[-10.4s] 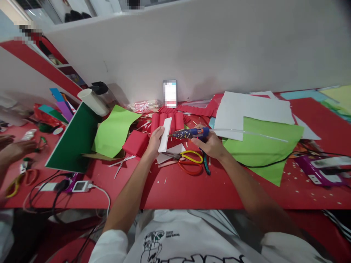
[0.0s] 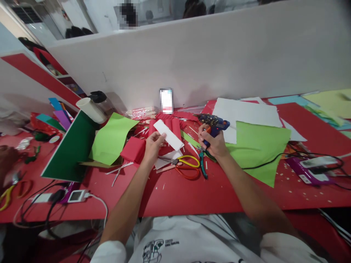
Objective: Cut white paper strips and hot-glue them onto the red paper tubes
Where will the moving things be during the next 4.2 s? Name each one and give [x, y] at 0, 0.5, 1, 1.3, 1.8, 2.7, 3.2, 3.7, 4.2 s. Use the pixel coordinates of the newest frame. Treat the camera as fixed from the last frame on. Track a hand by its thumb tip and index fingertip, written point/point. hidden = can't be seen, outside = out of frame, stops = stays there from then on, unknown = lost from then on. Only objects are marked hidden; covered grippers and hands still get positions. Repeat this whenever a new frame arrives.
white paper strip: [169, 135] [168, 133] [179, 133] [179, 146] [180, 152] [168, 146] [167, 145] [168, 148] [168, 148]
blue hot glue gun: [215, 123] [204, 131] [219, 123] [207, 131] [201, 139] [205, 126] [200, 130] stops
left hand: [167, 134]/[162, 138] [166, 134]/[161, 139] [153, 137]/[153, 124] [174, 154]/[169, 129] [175, 156]/[178, 136] [169, 144]/[162, 129] [167, 142]/[161, 131] [169, 145]/[164, 133] [169, 144]/[164, 133]
right hand: [200, 132]/[202, 134] [184, 138]/[188, 136] [195, 130]/[198, 130] [189, 139]/[192, 136] [183, 149]/[190, 144] [198, 132]/[192, 135] [194, 134]/[193, 141] [195, 133]/[196, 141] [196, 132]/[200, 142]

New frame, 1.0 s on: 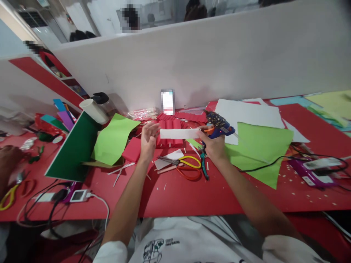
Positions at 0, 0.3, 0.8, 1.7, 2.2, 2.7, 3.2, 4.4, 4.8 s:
white paper strip: [180, 134] [180, 146] [182, 152] [169, 146] [168, 146] [169, 148] stops
blue hot glue gun: [220, 124] [208, 132] [202, 139] [206, 127] [201, 131] stops
left hand: [154, 138]/[155, 125] [175, 154]/[170, 130] [176, 157]/[179, 137] [170, 144]/[164, 130] [169, 143]/[163, 132] [170, 145]/[165, 133] stops
right hand: [197, 131]/[199, 130] [190, 140]/[193, 137] [184, 149]/[192, 145] [199, 133]/[194, 135] [195, 135]/[194, 141] [197, 134]/[198, 141] [198, 133]/[201, 143] [195, 135]/[196, 139] [196, 134]/[200, 142]

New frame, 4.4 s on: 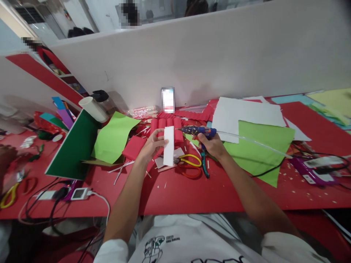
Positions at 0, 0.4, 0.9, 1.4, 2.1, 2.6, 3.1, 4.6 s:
blue hot glue gun: [201, 131] [201, 131] [199, 133] [200, 132] [198, 134] [196, 137] [199, 134] [196, 136]
right hand: [196, 134]/[197, 138] [197, 132]/[201, 141] [194, 135]/[201, 144] [195, 134]/[196, 139] [193, 136]/[200, 143] [191, 140]/[196, 144] [194, 136]/[198, 141] [191, 139]/[199, 142]

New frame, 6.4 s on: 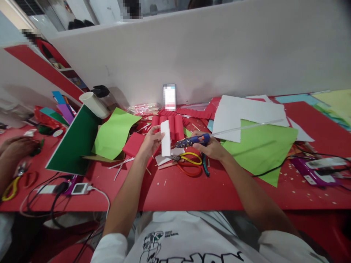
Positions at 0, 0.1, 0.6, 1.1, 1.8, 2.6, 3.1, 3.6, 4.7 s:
white paper strip: [166, 138] [166, 138] [165, 138] [165, 137] [165, 137] [166, 139] [165, 138] [167, 141] [170, 144]
blue hot glue gun: [196, 140] [196, 139] [196, 139] [196, 143] [195, 144] [196, 140] [195, 146] [198, 137] [202, 131]
left hand: [166, 135]/[161, 128] [166, 135]/[161, 128] [166, 134]/[161, 127] [166, 135]/[160, 127] [165, 134]/[160, 127] [166, 135]/[162, 128] [166, 134]/[161, 127] [168, 138]/[164, 128] [171, 140]/[168, 130]
right hand: [191, 145]/[195, 145] [191, 143]/[196, 143] [190, 143]/[198, 144] [191, 148]/[194, 147] [190, 149]/[198, 148] [190, 144]/[199, 145] [190, 152]/[196, 150] [192, 141]/[199, 143] [196, 133]/[203, 138]

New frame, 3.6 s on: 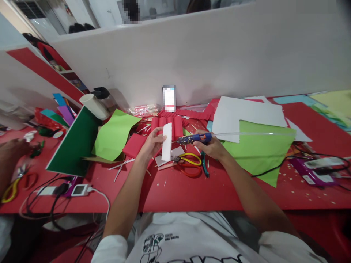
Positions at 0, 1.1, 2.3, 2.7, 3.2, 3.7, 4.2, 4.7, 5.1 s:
white paper strip: [167, 142] [169, 145] [170, 147] [169, 146] [169, 143] [167, 139] [163, 135] [156, 130] [162, 133]
blue hot glue gun: [197, 138] [201, 132] [205, 129] [202, 131] [200, 142] [209, 140] [213, 119] [200, 154] [220, 119]
left hand: [168, 139]/[163, 129] [171, 141]/[167, 131] [172, 143]/[168, 132] [170, 141]/[167, 131] [169, 139]/[165, 130] [167, 136]/[161, 128] [161, 131]/[154, 124] [154, 127]/[145, 122] [160, 131]/[153, 123]
right hand: [191, 142]/[198, 143] [195, 134]/[202, 139] [198, 130]/[203, 139] [195, 133]/[202, 141] [195, 144]/[195, 144] [201, 144]/[203, 145] [209, 129]/[213, 130] [204, 158]/[209, 157] [216, 131]/[223, 132]

